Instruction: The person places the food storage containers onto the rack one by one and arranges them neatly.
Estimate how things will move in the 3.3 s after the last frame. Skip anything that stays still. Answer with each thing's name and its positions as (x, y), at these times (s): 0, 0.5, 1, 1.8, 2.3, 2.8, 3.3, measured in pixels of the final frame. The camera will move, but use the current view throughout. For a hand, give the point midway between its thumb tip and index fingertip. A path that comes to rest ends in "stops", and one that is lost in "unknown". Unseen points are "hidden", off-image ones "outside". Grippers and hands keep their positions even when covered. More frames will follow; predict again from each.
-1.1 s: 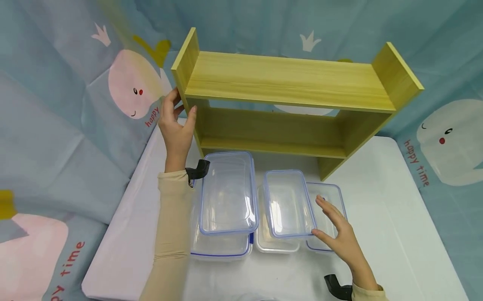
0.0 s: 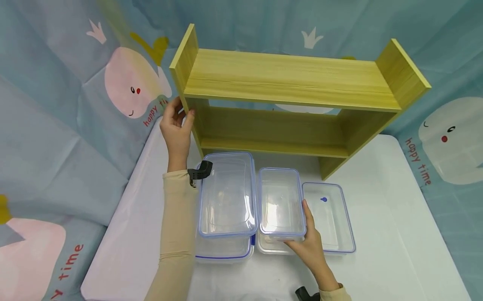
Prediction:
deep clear container with light-blue-rimmed lid: (281, 203) (283, 200) (288, 193) (295, 181) (299, 178) (299, 161) (297, 134)
right hand: (289, 222) (292, 219) (299, 214) (311, 205) (314, 204) (313, 192) (311, 165)

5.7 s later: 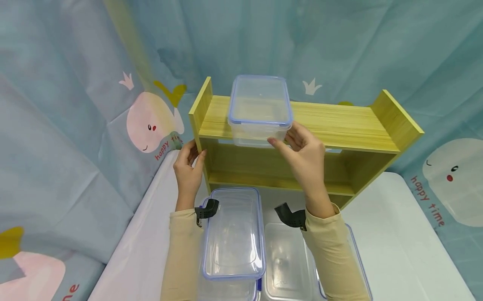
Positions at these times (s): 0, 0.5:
deep clear container with light-blue-rimmed lid: (260, 110) (251, 105)
right hand: (271, 129) (261, 125)

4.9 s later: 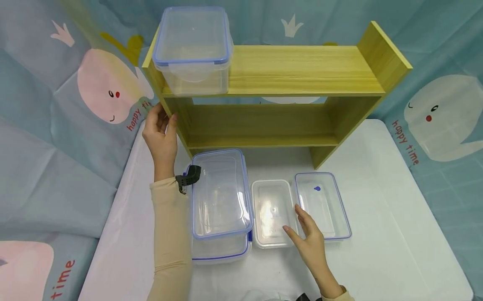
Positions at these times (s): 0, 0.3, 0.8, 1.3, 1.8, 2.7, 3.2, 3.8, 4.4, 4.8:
right hand: (286, 219) (284, 223) (284, 226) (281, 232) (281, 242) (283, 238) (284, 237) (288, 231) (289, 231) (280, 228)

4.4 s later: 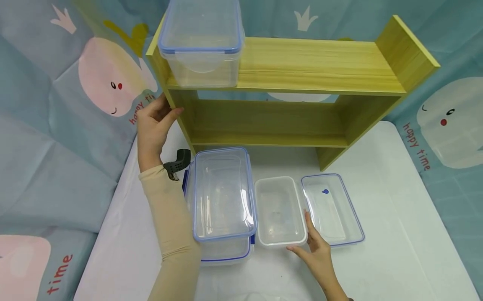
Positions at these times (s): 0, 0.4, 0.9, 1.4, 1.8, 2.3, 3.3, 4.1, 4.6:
deep clear container with white-rimmed lid: (280, 212) (275, 210) (273, 208) (273, 207) (282, 205) (291, 194) (317, 165) (327, 130) (321, 78)
right hand: (294, 234) (285, 230) (281, 227) (284, 228) (294, 228) (305, 219) (337, 199) (351, 168) (349, 118)

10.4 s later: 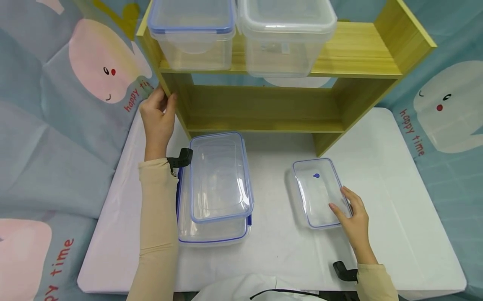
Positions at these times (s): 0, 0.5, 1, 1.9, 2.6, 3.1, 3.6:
shallow clear container with blue valve on lid: (321, 193) (296, 190) (294, 190) (288, 192) (285, 191) (277, 185) (278, 184)
right hand: (332, 199) (308, 199) (305, 200) (299, 211) (293, 211) (284, 203) (287, 204)

